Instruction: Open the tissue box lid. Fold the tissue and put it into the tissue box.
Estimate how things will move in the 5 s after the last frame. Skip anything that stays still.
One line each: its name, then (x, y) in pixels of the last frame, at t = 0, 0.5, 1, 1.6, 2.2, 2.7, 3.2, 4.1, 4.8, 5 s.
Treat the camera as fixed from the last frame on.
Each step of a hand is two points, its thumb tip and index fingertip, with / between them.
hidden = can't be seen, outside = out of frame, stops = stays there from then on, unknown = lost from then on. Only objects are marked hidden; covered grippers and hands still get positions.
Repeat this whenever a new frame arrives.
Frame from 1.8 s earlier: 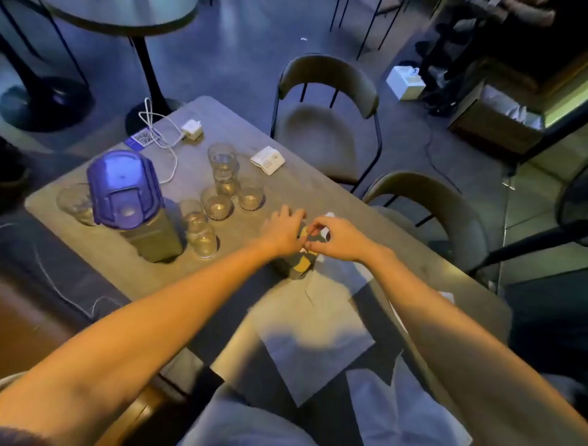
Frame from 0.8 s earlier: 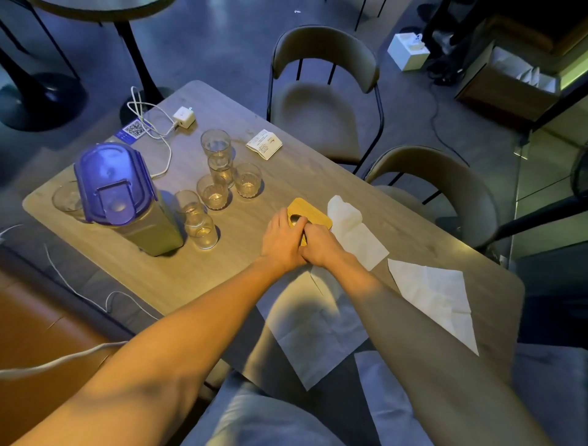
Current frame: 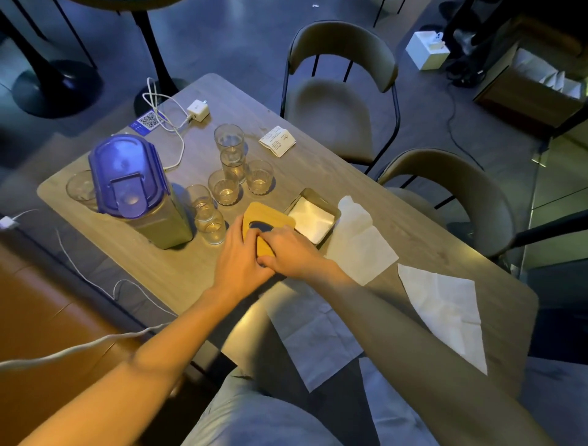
wooden tissue box lid with oval slot: (266, 229) (262, 253) (256, 245) stops
white paper tissue: (312, 331) (312, 331) (312, 331) (352, 335) (351, 353) (347, 354) (346, 349) (350, 346) (345, 344) (344, 342)
white paper tissue: (359, 244) (359, 244) (359, 244) (359, 244) (359, 244) (359, 244) (375, 239) (377, 248) stops
left hand: (271, 262)/(260, 238) (266, 279)/(252, 259) (271, 279)/(263, 251) (305, 311)/(315, 279) (300, 346)/(320, 304) (300, 346)/(318, 304) (301, 345)/(317, 300) (305, 342)/(325, 289) (293, 319)/(315, 271) (312, 296)/(326, 261)
right hand: (258, 258)/(263, 245) (259, 272)/(258, 258) (291, 280)/(287, 268) (349, 299)/(351, 278) (331, 304)/(329, 286) (326, 302)/(323, 278) (356, 296)/(355, 282) (347, 353)/(365, 308) (347, 340)/(363, 308) (364, 313)/(380, 292)

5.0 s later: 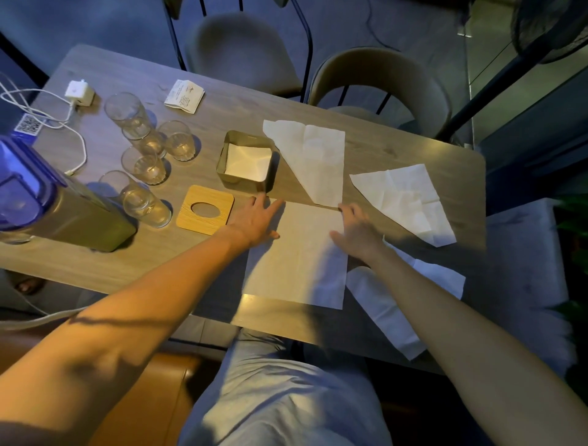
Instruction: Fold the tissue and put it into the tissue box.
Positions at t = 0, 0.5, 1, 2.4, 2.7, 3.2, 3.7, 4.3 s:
white paper tissue: (298, 253) (296, 256) (300, 247) (294, 260) (295, 263) (296, 265) (295, 254) (298, 252)
left hand: (278, 236)/(279, 198) (269, 225)/(284, 197) (281, 206)/(279, 201) (277, 274)/(284, 238) (275, 281)/(285, 237) (268, 282)/(271, 235) (251, 270)/(265, 218) (270, 264)/(274, 214)
right hand: (332, 232)/(341, 207) (334, 222)/(337, 220) (344, 218)/(344, 224) (331, 260)/(334, 263) (300, 251)/(306, 254) (332, 247)/(338, 252) (325, 244)/(331, 230) (312, 237)/(312, 226)

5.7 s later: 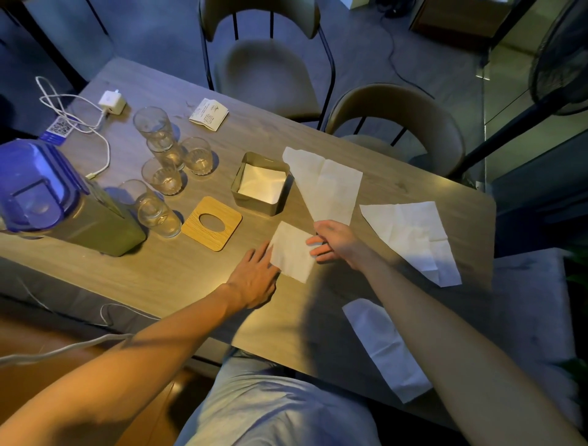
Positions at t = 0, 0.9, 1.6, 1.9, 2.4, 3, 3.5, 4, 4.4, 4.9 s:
white paper tissue: (291, 251) (285, 247) (285, 257) (285, 257) (285, 244) (269, 206) (251, 169) (258, 167) (259, 175) (262, 178)
left hand: (276, 280)/(281, 257) (286, 283)/(297, 257) (290, 284)/(299, 261) (286, 283)/(292, 256) (284, 233)/(269, 213) (251, 175)/(260, 187) (243, 140)/(247, 160) (251, 140)/(257, 152) (251, 160)/(249, 152) (251, 159)/(249, 152)
right hand: (316, 230)/(314, 230) (315, 256)/(311, 252) (311, 250)/(313, 242) (301, 253)/(309, 247) (299, 235)/(299, 234) (288, 212)/(286, 213) (279, 196)/(275, 205) (284, 164)/(287, 169) stops

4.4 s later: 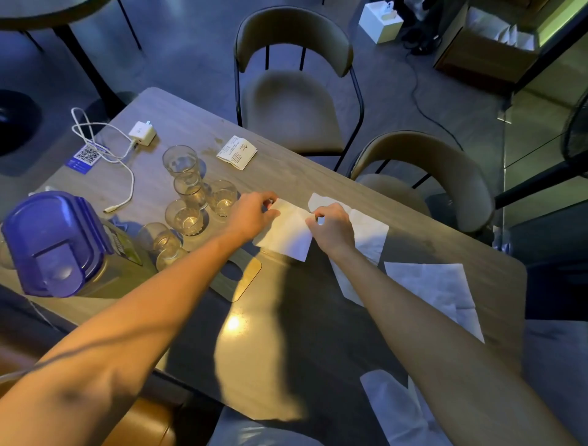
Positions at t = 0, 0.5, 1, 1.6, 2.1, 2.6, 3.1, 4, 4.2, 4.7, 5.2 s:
white paper tissue: (362, 237) (362, 237) (362, 237) (362, 237) (362, 237) (362, 237) (351, 242) (357, 263) (354, 270) (351, 269) (354, 278)
left hand: (278, 210)/(276, 200) (277, 207)/(276, 199) (279, 211)/(276, 201) (268, 235)/(273, 205) (280, 231)/(276, 214) (299, 206)/(296, 199) (342, 291)/(350, 275) (334, 275)/(342, 285) (334, 270)/(347, 280) (346, 277)/(356, 280) (345, 292)/(349, 298)
right hand: (311, 217)/(313, 222) (307, 216)/(312, 218) (305, 217)/(311, 215) (304, 228)/(310, 225) (301, 244)/(309, 236) (342, 217)/(339, 210) (349, 292)/(349, 277) (354, 302)/(360, 309) (359, 304)/(366, 315) (356, 302)/(365, 311) (378, 302)/(389, 320)

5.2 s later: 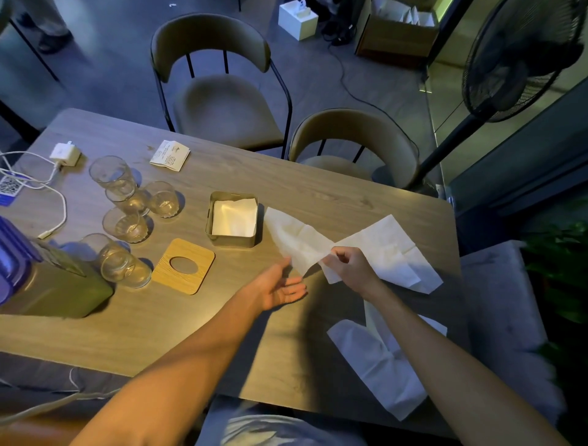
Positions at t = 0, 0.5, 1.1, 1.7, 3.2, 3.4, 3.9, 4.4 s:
white paper tissue: (298, 241) (298, 245) (283, 275) (278, 290) (270, 300) (266, 308) (265, 296) (266, 292)
left hand: (295, 257)/(302, 263) (280, 265)/(279, 261) (249, 290)/(250, 286) (262, 311)/(255, 287) (260, 332)/(265, 310) (258, 326)/(258, 314) (255, 290)/(252, 288) (234, 289)/(236, 282)
right hand: (324, 257)/(335, 269) (325, 275)/(338, 281) (305, 320)/(312, 320) (301, 302)/(309, 295) (312, 336)/(314, 310) (309, 335)/(310, 307) (303, 299)/(298, 290) (309, 270)/(312, 264)

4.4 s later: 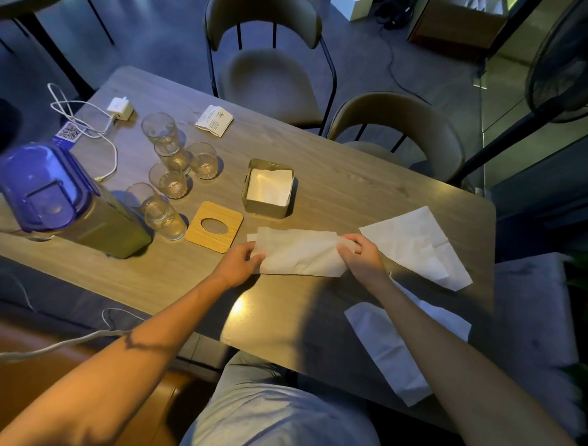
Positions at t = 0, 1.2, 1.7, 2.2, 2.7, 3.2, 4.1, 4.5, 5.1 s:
white paper tissue: (300, 252) (299, 260) (302, 264) (301, 266) (304, 273) (306, 273) (306, 272) (306, 266) (304, 262)
left hand: (262, 254)/(264, 249) (262, 254)/(259, 249) (266, 282)/(263, 241) (265, 268)/(263, 238) (267, 267)/(266, 238) (288, 277)/(294, 249) (282, 249)/(271, 230) (286, 239)/(279, 239) (285, 235)/(281, 228)
right hand: (337, 247)/(340, 242) (337, 276)/(337, 260) (347, 277)/(345, 263) (341, 278)/(347, 266) (345, 294)/(352, 276) (331, 275)/(337, 272) (343, 275)/(350, 262) (354, 255)/(352, 264) (348, 254)/(348, 253)

